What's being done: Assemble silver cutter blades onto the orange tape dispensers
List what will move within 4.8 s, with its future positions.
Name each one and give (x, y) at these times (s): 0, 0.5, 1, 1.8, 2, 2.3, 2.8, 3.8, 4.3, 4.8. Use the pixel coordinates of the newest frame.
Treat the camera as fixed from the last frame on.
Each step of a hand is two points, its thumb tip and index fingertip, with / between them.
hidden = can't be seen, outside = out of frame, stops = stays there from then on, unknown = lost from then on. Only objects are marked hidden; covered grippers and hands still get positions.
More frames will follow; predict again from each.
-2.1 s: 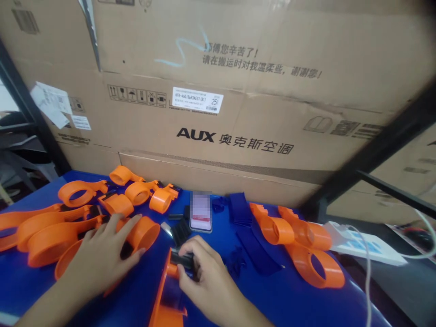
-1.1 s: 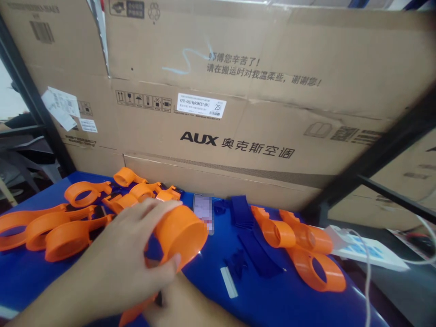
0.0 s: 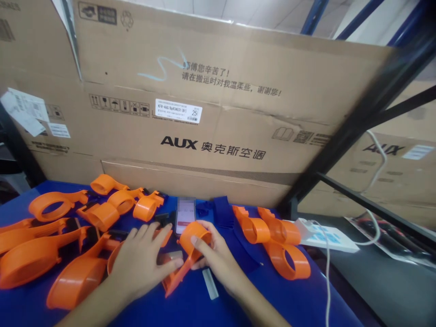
orange tape dispenser: (191, 250) (199, 230) (199, 241) (184, 224) (180, 224) (177, 227) (172, 224) (174, 229) (178, 241) (202, 253)
silver cutter blade: hidden hidden hidden hidden hidden hidden (195, 247) (218, 216) (197, 251) (204, 236)
left hand: (176, 256)/(170, 226) (202, 240)/(190, 212) (192, 252)/(192, 233) (182, 233)/(178, 219) (181, 229)/(177, 215) (180, 220)/(175, 199) (172, 209)/(171, 199) (173, 208)/(182, 217) (182, 236)/(194, 239) (195, 240)/(197, 237)
right hand: (192, 234)/(194, 223) (205, 218)/(206, 208) (207, 225)/(200, 216) (190, 277)/(187, 252) (184, 270)/(178, 256) (195, 253)/(195, 257) (203, 248)/(199, 248) (221, 222)/(220, 207) (206, 249)/(200, 248) (215, 224)/(209, 228)

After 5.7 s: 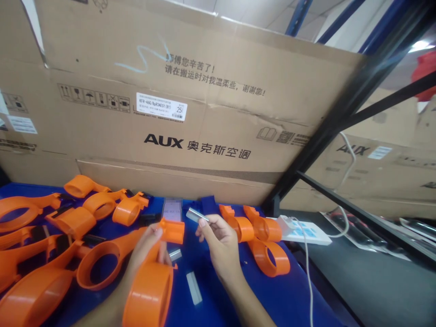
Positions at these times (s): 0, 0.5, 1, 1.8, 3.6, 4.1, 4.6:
orange tape dispenser: (153, 280) (153, 279) (156, 279) (162, 283) (128, 249) (132, 249) (149, 263)
silver cutter blade: (197, 216) (193, 221) (191, 222) (185, 222) (141, 195) (146, 197) (160, 208)
black plastic blade cover: hidden hidden hidden hidden hidden (161, 251) (188, 229)
left hand: (165, 226)/(162, 250) (164, 225)/(166, 237) (166, 223)/(165, 239) (169, 228)/(172, 227) (132, 203)/(133, 226) (137, 206)/(138, 227) (155, 217)/(153, 231)
right hand: (201, 218)/(200, 225) (201, 220)/(200, 225) (199, 222)/(197, 227) (191, 226)/(185, 234) (150, 264)/(148, 233) (153, 267)/(153, 261) (187, 232)/(189, 209)

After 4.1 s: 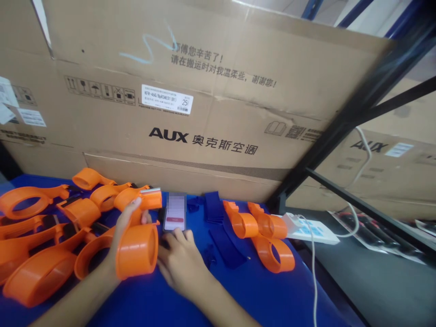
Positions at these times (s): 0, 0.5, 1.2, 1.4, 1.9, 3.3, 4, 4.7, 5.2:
orange tape dispenser: (138, 239) (153, 253) (172, 273) (166, 271) (161, 272) (179, 276) (174, 283) (175, 279) (172, 285)
silver cutter blade: (151, 190) (165, 201) (180, 217) (176, 216) (175, 216) (172, 219) (173, 223) (170, 220) hidden
black plastic blade cover: (166, 243) (192, 222) (182, 224) (177, 221) (175, 220) (173, 225) (173, 229) (170, 226) (173, 230)
small blue plastic clip: hidden hidden hidden hidden (213, 240) (187, 227) (188, 233) (183, 224) (187, 233)
left hand: (142, 198)/(143, 219) (160, 209)/(158, 223) (180, 229)/(180, 218) (176, 222)/(175, 224) (172, 214)/(170, 235) (181, 228)/(178, 229) (182, 230)/(180, 235) (180, 230)/(177, 235) (182, 235)/(184, 232)
right hand: (157, 258)/(157, 252) (191, 225)/(193, 202) (191, 230)/(185, 223) (194, 230)/(186, 218) (216, 242)/(213, 239) (193, 232)/(187, 227) (195, 233)/(191, 233) (190, 237)/(183, 226) (194, 230)/(190, 225)

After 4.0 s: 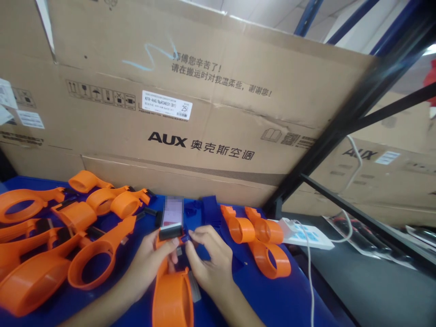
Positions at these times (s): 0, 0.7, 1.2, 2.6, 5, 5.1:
orange tape dispenser: (170, 289) (171, 285) (169, 291) (164, 271) (171, 254) (176, 249)
small blue plastic clip: (185, 237) (181, 229) (184, 237) (167, 221) (154, 219) (155, 221)
dark blue plastic plate: hidden (210, 210) (210, 210) (210, 208) (195, 221) (196, 226)
left hand: (179, 235)/(177, 239) (177, 234)/(174, 239) (179, 239)/(181, 236) (167, 219)/(177, 228) (159, 221)/(165, 211) (161, 220)/(164, 209)
right hand: (193, 238)/(188, 238) (187, 241)/(181, 230) (191, 234)/(188, 230) (211, 223)/(212, 206) (201, 225)/(200, 211) (196, 230)/(194, 215)

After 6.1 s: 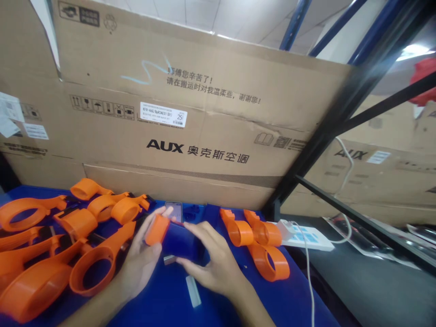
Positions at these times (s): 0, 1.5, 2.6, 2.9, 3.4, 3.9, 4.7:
orange tape dispenser: (159, 232) (181, 261) (147, 290) (147, 289) (140, 291) (140, 298) (142, 297)
orange tape dispenser: (99, 263) (99, 263) (84, 252) (81, 250) (85, 237) (91, 239) (91, 239)
black plastic blade cover: hidden (160, 220) (129, 254) (131, 250) (126, 251) (125, 263) (119, 268)
dark blue plastic plate: (182, 242) (172, 237) hidden hidden hidden hidden hidden
silver cutter blade: hidden hidden (118, 241) (118, 241) (118, 241) (119, 246) (121, 255)
left hand: (161, 238)/(158, 209) (166, 230)/(164, 233) unknown
right hand: (180, 257)/(184, 223) (194, 233)/(179, 234) (151, 267)/(147, 269) (152, 267)/(148, 267) (149, 266)/(145, 264) (148, 264)/(145, 277) (156, 264)/(162, 285)

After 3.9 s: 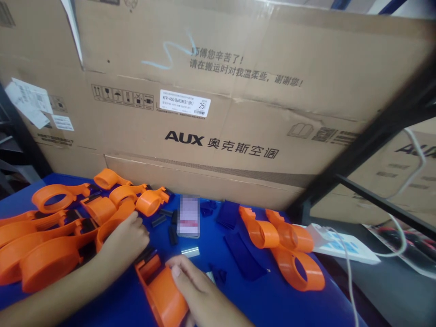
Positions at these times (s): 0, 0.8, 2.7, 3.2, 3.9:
orange tape dispenser: (162, 292) (164, 293) (116, 266) stops
orange tape dispenser: (261, 232) (261, 232) (261, 232) (261, 232) (259, 222)
black plastic blade cover: (146, 255) (141, 261) (148, 231) (148, 231) hidden
silver cutter blade: (140, 238) (141, 246) hidden hidden (184, 274)
left hand: (141, 231)/(142, 236) (137, 249)/(139, 249) (190, 272)/(201, 265) (197, 290)/(202, 274) (176, 240)/(177, 229)
right hand: (169, 260)/(165, 271) (179, 262)/(184, 283) (165, 291)/(156, 290) (234, 227)/(229, 218) (250, 220)/(255, 207)

